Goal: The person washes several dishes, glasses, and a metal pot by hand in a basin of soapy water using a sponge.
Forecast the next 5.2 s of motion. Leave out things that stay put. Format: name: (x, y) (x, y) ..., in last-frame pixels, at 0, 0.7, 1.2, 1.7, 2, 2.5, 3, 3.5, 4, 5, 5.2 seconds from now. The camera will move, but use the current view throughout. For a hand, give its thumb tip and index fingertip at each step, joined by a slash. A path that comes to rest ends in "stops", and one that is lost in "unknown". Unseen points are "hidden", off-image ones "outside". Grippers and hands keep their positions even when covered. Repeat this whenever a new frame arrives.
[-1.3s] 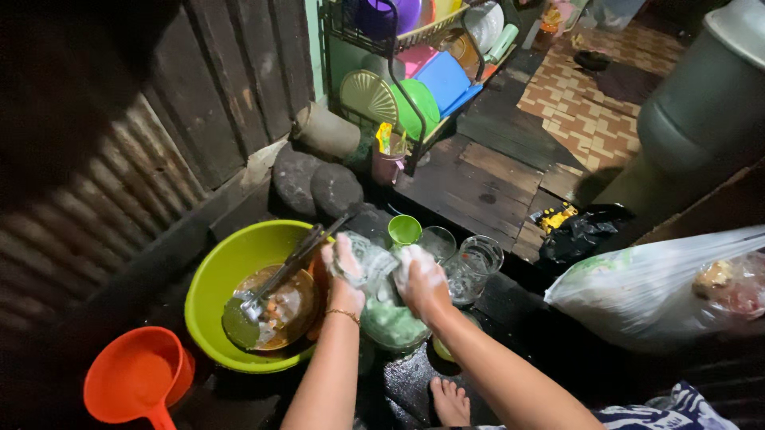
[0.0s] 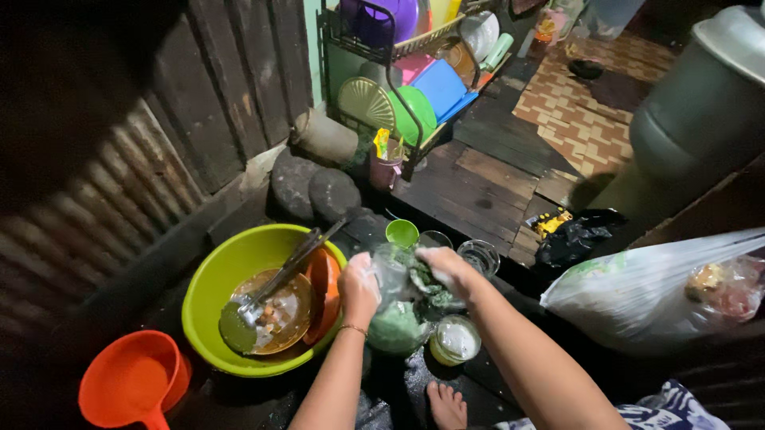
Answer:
clear glass mug: (392, 270) (376, 275) (371, 257) (383, 258) (368, 252) (387, 266) (372, 247) (386, 267) (392, 290) (407, 288) (409, 289)
green soapy scouring sponge: (428, 282) (380, 254) (400, 264) (394, 223) (399, 252) (392, 215) (396, 298) (408, 264) (410, 285) (427, 291) (428, 299)
left hand: (365, 261)/(368, 256) (370, 272)/(372, 273) (355, 260)/(359, 261) (362, 261)/(366, 255) (352, 256)/(354, 253) (360, 255)/(368, 252) (347, 253)/(345, 242) (375, 275)/(370, 272) (377, 291)/(382, 294) (392, 296)/(388, 275) (396, 302)/(392, 278)
right hand: (416, 255)/(410, 264) (380, 288)/(372, 266) (400, 272)/(404, 259) (404, 224)/(401, 223) (388, 271)/(391, 254) (406, 214)/(401, 210) (402, 257)/(389, 262) (401, 273)/(412, 263) (414, 278)/(416, 281) (422, 267)/(427, 276) (423, 279)/(429, 284)

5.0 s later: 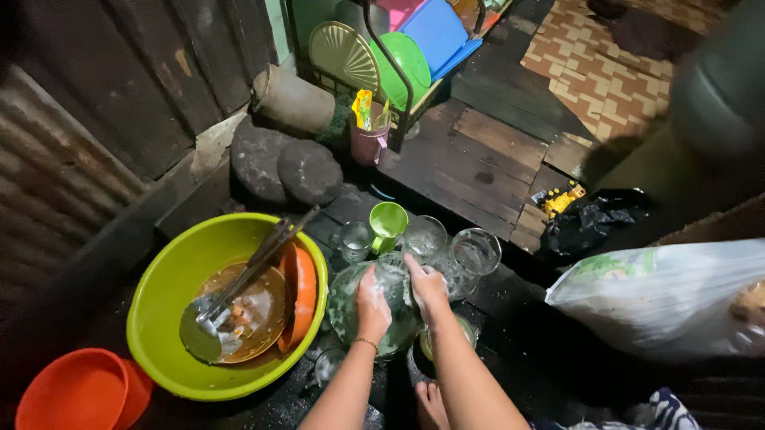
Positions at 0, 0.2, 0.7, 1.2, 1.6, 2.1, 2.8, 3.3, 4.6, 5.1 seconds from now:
clear glass mug: (393, 282) (395, 286) (399, 304) (400, 295) (422, 295) (438, 306) (431, 297) hidden (425, 346) (425, 346)
green soapy scouring sponge: (415, 287) (416, 295) (424, 285) (426, 333) (446, 323) (470, 312) (455, 305) (402, 290) (238, 293) (334, 268)
orange plastic bowl: (302, 296) (302, 296) (302, 296) (302, 296) (302, 296) (302, 296) (302, 296) (302, 296) (269, 270) (285, 280)
left hand: (377, 291)/(372, 268) (380, 299)/(376, 272) (396, 301)/(385, 280) (383, 289)/(378, 273) (401, 290)/(403, 278) (422, 305)/(420, 289) (424, 306)/(418, 295) (380, 276)/(379, 273) (220, 279)/(236, 275) (224, 272)/(240, 272)
right hand: (410, 260)/(416, 268) (411, 274)/(418, 277) (412, 291)/(427, 278) (425, 330)/(438, 326) (454, 333)/(453, 330) (466, 304)/(475, 297) (449, 285)/(464, 276) (404, 271)/(418, 260) (243, 329)/(230, 304) (333, 265)/(340, 255)

